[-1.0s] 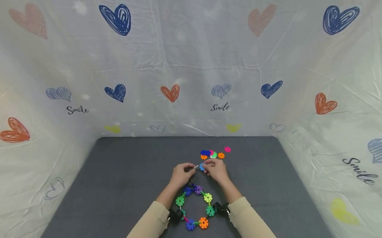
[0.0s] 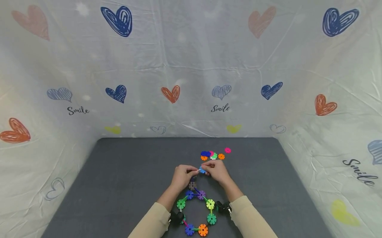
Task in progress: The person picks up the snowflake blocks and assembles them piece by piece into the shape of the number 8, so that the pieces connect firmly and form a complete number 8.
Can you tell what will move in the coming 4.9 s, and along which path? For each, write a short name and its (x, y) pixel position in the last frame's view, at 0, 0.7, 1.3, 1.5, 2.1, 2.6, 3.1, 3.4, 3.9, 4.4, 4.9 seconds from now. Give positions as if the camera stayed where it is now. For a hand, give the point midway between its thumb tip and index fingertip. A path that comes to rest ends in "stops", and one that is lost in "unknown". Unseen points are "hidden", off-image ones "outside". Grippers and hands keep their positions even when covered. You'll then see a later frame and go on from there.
multicolored snowflake block assembly: (196, 206) (195, 200) (198, 206) (198, 207) (198, 208) (197, 209) (191, 198) (195, 201) (198, 203) stops
light blue snowflake block: (202, 170) (188, 164) (193, 167) (194, 167) (194, 170) (193, 172) (175, 164) (176, 168) (186, 167) stops
white snowflake block: hidden (216, 163) (205, 166) (201, 168) (200, 170) (198, 172) (180, 161) (180, 165) (191, 164) stops
orange snowflake block: (221, 157) (221, 157) (221, 157) (221, 157) (221, 157) (221, 157) (221, 157) (222, 158) (203, 165) (198, 164) (198, 166)
left hand: (197, 171) (183, 166) (189, 169) (190, 169) (190, 169) (189, 171) (173, 166) (174, 170) (185, 165) (189, 165) (190, 165)
right hand: (200, 166) (215, 163) (203, 167) (199, 168) (198, 171) (196, 172) (217, 156) (219, 159) (204, 162) (197, 162) (197, 163)

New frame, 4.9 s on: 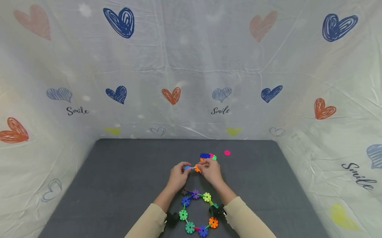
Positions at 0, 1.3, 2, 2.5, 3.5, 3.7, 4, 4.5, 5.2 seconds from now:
multicolored snowflake block assembly: (196, 206) (198, 209) (198, 209) (197, 206) (196, 206) (196, 206) (206, 195) stops
white snowflake block: (192, 168) (190, 172) (190, 171) (188, 166) (186, 164) (185, 164) hidden hidden hidden
orange snowflake block: (198, 168) (195, 170) (196, 170) (193, 164) (191, 163) (189, 163) (188, 168) (184, 171) (182, 173)
pink snowflake block: (227, 153) (225, 163) (202, 172) (200, 167) (197, 165) (194, 165) (194, 170) (190, 169) (188, 172)
right hand: (197, 165) (221, 167) (199, 173) (198, 168) (196, 173) unknown

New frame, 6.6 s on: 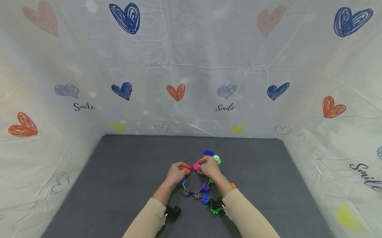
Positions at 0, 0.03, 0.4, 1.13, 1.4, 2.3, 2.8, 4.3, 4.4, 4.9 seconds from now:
right hand: (196, 166) (196, 166) (195, 165) (195, 165) (195, 166) (194, 167) (196, 165) (193, 168) (192, 168) (203, 162)

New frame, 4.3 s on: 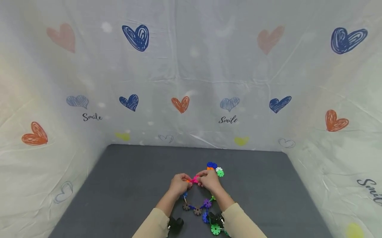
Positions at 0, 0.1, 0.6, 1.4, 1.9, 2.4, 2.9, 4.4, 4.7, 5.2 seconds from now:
green snowflake block: (220, 173) (220, 173) (220, 172) (220, 171) (204, 179) (202, 181) stops
right hand: (196, 178) (195, 178) (206, 172) (221, 173) (203, 180) (200, 182) stops

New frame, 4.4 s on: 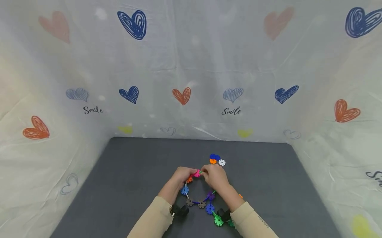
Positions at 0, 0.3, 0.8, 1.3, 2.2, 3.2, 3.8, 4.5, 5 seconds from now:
white snowflake block: (222, 163) (222, 163) (222, 163) (222, 163) (222, 163) (222, 163) (221, 163) (220, 164) (208, 177)
right hand: (200, 174) (199, 175) (200, 175) (201, 174) (199, 176) (199, 177) (215, 163) (221, 166) (207, 175)

